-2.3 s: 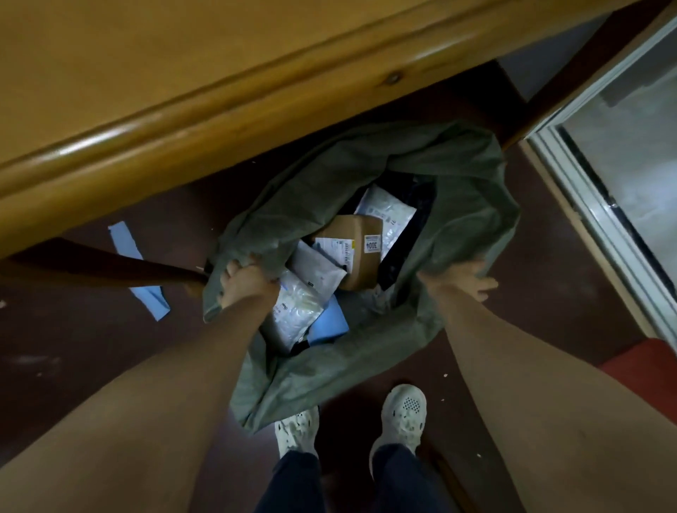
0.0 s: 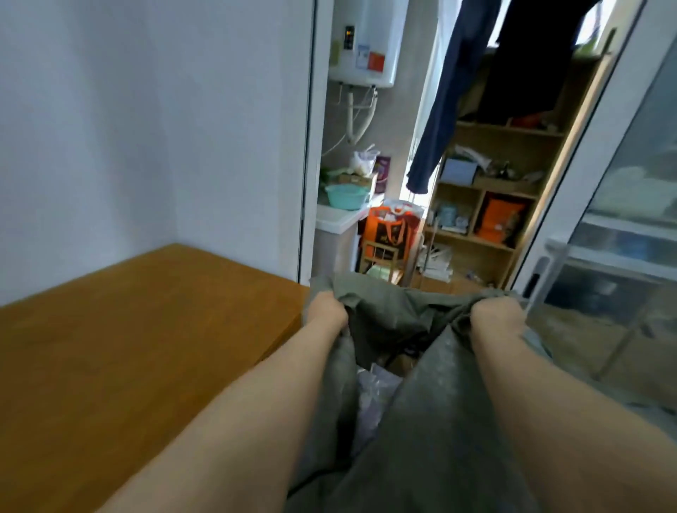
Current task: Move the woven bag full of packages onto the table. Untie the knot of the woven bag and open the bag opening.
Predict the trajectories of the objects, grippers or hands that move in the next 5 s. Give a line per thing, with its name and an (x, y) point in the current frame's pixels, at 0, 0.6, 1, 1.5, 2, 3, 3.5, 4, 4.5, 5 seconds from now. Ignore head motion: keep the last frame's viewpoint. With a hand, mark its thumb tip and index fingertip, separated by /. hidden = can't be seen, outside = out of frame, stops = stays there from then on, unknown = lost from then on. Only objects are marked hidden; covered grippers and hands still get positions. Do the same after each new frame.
green woven bag: (418, 402) (182, 317) outside outside outside (7, 319) outside (9, 286) (17, 318) outside

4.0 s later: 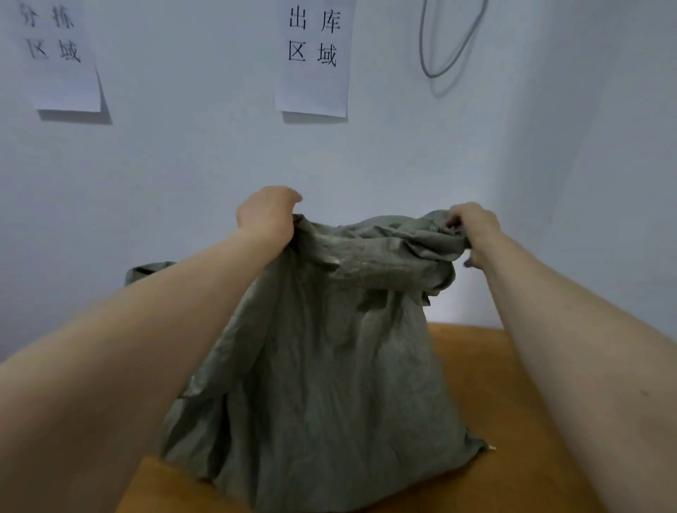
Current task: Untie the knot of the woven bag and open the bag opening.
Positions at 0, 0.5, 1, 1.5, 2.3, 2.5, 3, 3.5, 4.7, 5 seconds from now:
green woven bag: (323, 360) (315, 387) (318, 352) (332, 350) (324, 359) (324, 360) (322, 340) (305, 368) (326, 347) (325, 368)
left hand: (275, 213)/(294, 189) (309, 352)/(331, 300) (323, 247)/(320, 245) (360, 249)/(365, 248) (333, 297)/(328, 237) (324, 262)/(316, 258) (318, 235)/(315, 239) (324, 292)/(306, 248) (295, 246)/(290, 240) (318, 266)/(308, 266)
right hand: (447, 221)/(449, 224) (391, 307)/(402, 316) (417, 204)/(402, 196) (465, 229)/(445, 228) (404, 241)/(381, 247) (399, 273)/(396, 243) (396, 235)/(398, 173) (348, 268)/(345, 265) (385, 250)/(367, 196) (343, 301)/(324, 220)

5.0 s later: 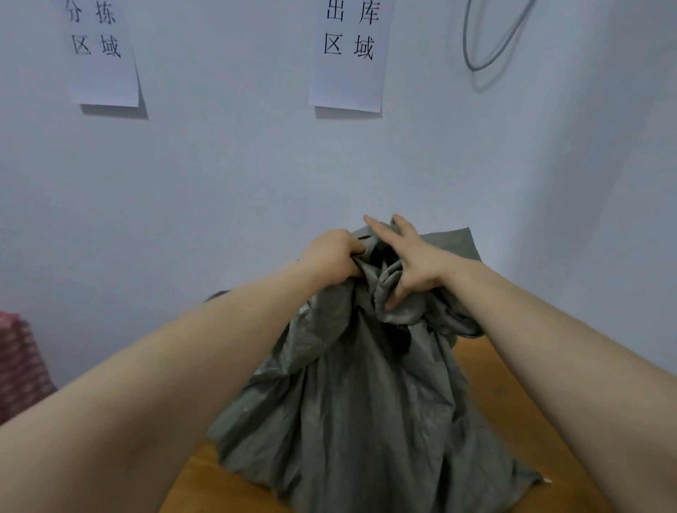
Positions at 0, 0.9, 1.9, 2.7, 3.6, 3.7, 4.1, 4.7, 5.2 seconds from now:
green woven bag: (365, 376) (364, 388) (360, 372) (370, 387) (371, 359) (367, 351) (355, 315) (354, 357) (370, 331)
left hand: (359, 268)/(349, 268) (242, 288)/(238, 309) (250, 239)/(231, 251) (207, 285)/(224, 295) (301, 283)/(269, 259) (292, 263)/(280, 242) (318, 194)/(303, 212) (393, 409)/(316, 381) (251, 283)/(258, 277)
right hand: (385, 306)/(366, 220) (400, 292)/(398, 283) (427, 290)/(420, 273) (418, 281)/(420, 274) (419, 288)/(416, 280) (415, 275)/(411, 266) (409, 246)/(408, 231) (407, 272)/(407, 268) (425, 250)/(425, 239)

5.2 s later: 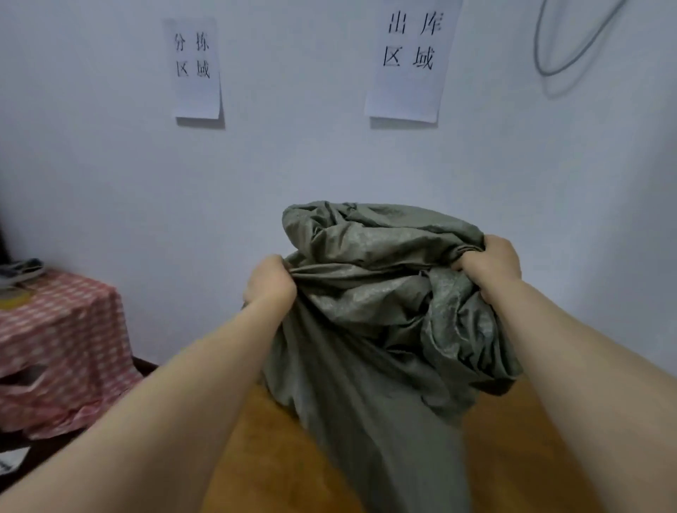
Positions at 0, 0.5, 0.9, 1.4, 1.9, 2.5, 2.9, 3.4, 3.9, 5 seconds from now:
green woven bag: (386, 338) (362, 332) (329, 387) (299, 416) (306, 381) (340, 306) (330, 360) (323, 344) (323, 351) (320, 353)
left hand: (275, 274)/(285, 270) (299, 213)/(307, 204) (309, 306)/(277, 285) (242, 440)/(209, 361) (201, 281)/(201, 276) (317, 184)/(311, 184) (351, 318)/(343, 295) (326, 273)/(316, 283) (331, 286)/(321, 294) (206, 304)/(191, 320)
right hand: (456, 261)/(460, 250) (461, 255)/(478, 256) (435, 297)/(451, 297) (412, 302)/(435, 296) (451, 289)/(460, 284) (532, 269)/(543, 275) (454, 303)/(498, 324) (409, 373)/(407, 286) (367, 315)/(361, 260) (402, 272)/(400, 271)

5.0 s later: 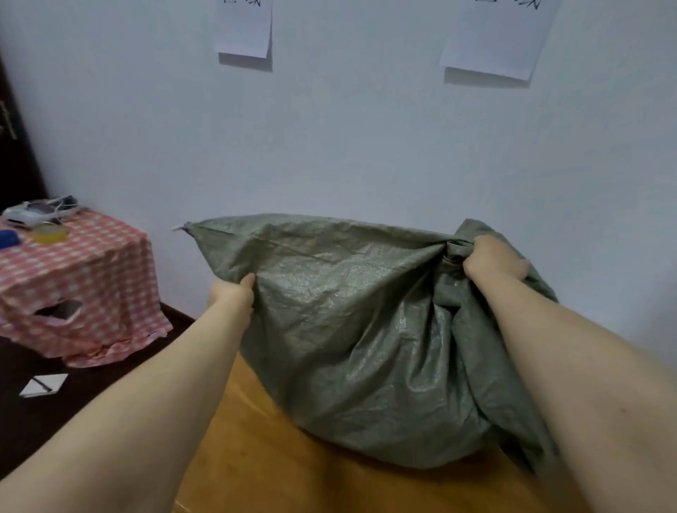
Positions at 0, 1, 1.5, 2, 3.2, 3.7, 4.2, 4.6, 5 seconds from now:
green woven bag: (376, 338) (477, 284) (460, 262) (447, 304) (458, 261) (441, 305) (437, 333) (423, 341) (418, 348)
left hand: (254, 270)/(236, 285) (388, 93)/(353, 92) (346, 89)/(352, 98) (362, 249)/(342, 259) (409, 190)/(400, 188) (363, 186)/(318, 175) (399, 260)/(407, 235) (423, 354)/(399, 310) (414, 326)/(398, 332)
right hand: (480, 259)/(475, 257) (594, 221)/(647, 218) (606, 194)/(642, 199) (554, 255)/(593, 254) (539, 268)/(574, 249) (518, 288)/(535, 252) (498, 308)/(495, 282) (476, 398)/(464, 311) (443, 380)/(449, 366)

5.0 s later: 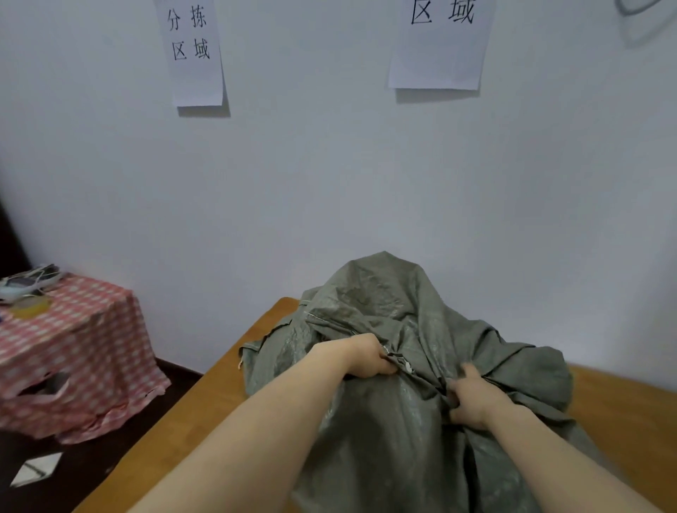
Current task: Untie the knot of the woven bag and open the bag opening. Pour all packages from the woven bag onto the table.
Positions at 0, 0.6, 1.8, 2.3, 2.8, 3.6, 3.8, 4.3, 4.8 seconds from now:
green woven bag: (407, 386) (477, 341) (457, 411) (437, 372) (449, 361) (458, 373) (456, 384) (440, 381) (432, 379)
left hand: (397, 364)/(382, 373) (412, 173)/(401, 193) (477, 309)/(439, 277) (452, 410)/(427, 300) (416, 299)/(431, 289) (418, 283)/(435, 274) (420, 308)/(434, 284) (354, 365)/(292, 334) (323, 375)/(303, 376)
right hand: (441, 418)/(446, 399) (538, 227)/(525, 210) (525, 433)/(520, 415) (569, 363)/(556, 370) (582, 339)/(569, 336) (554, 332)/(572, 301) (494, 365)/(518, 282) (449, 347)/(463, 311) (431, 344)/(434, 345)

